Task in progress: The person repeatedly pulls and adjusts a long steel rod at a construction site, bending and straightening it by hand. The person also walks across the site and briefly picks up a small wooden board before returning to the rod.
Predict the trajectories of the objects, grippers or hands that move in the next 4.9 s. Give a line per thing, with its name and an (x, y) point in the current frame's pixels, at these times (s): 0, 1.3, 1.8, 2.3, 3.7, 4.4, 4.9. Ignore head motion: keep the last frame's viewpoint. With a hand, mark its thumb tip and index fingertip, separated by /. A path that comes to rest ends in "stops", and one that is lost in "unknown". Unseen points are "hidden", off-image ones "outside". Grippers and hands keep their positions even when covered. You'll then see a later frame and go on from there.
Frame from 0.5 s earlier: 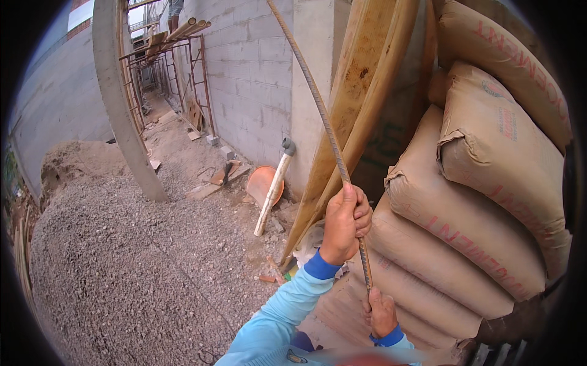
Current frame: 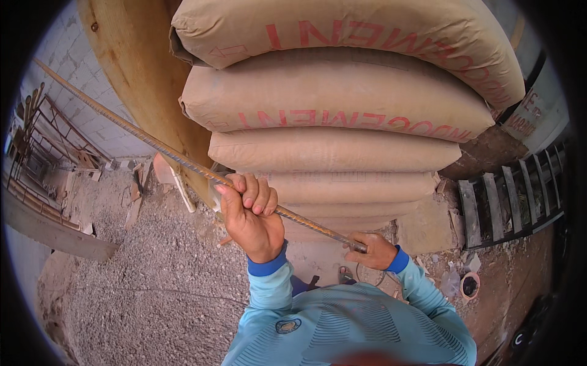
long ribbed steel rod: (188, 163) (163, 136) (159, 144) (131, 141) (170, 164) (114, 144) (92, 147)
left hand: (216, 185)/(240, 190) (231, 195)/(260, 199) (249, 223)/(282, 229) (136, 186)/(161, 167) (242, 222)/(276, 234) (158, 182)/(179, 189) (147, 200)/(167, 208)
right hand: (349, 256)/(354, 247) (331, 226)/(346, 234) (330, 233)/(344, 242) (281, 239)/(295, 250) (368, 268)/(374, 274) (204, 208)/(216, 216) (192, 227)/(198, 229)

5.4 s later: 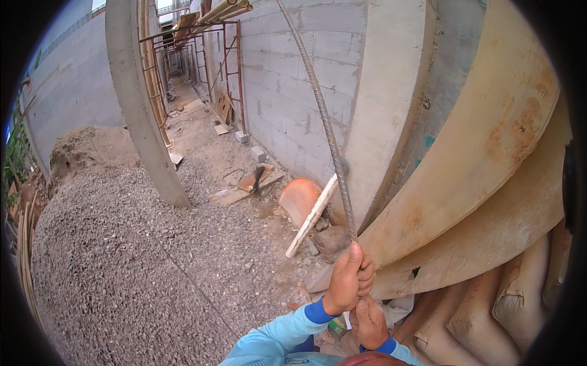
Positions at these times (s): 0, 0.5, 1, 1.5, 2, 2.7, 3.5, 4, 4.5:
long ribbed steel rod: (326, 119) (352, 114) (395, 146) (393, 138) (386, 138) (297, 27) (333, 2) outside hidden
left hand: (352, 242)/(362, 267) (375, 279)/(379, 301) (422, 328)/(423, 347) (423, 325)/(424, 344) (418, 317)/(422, 336) (315, 52)/(335, 60) (234, 311)/(239, 313) (253, 229)/(258, 233) (262, 219)/(265, 224)
right hand: (362, 300)/(350, 303) (377, 323)/(367, 316) outside outside/(408, 358) outside/(405, 359) (348, 112)/(348, 138) (343, 12)/(355, 17) outside unknown

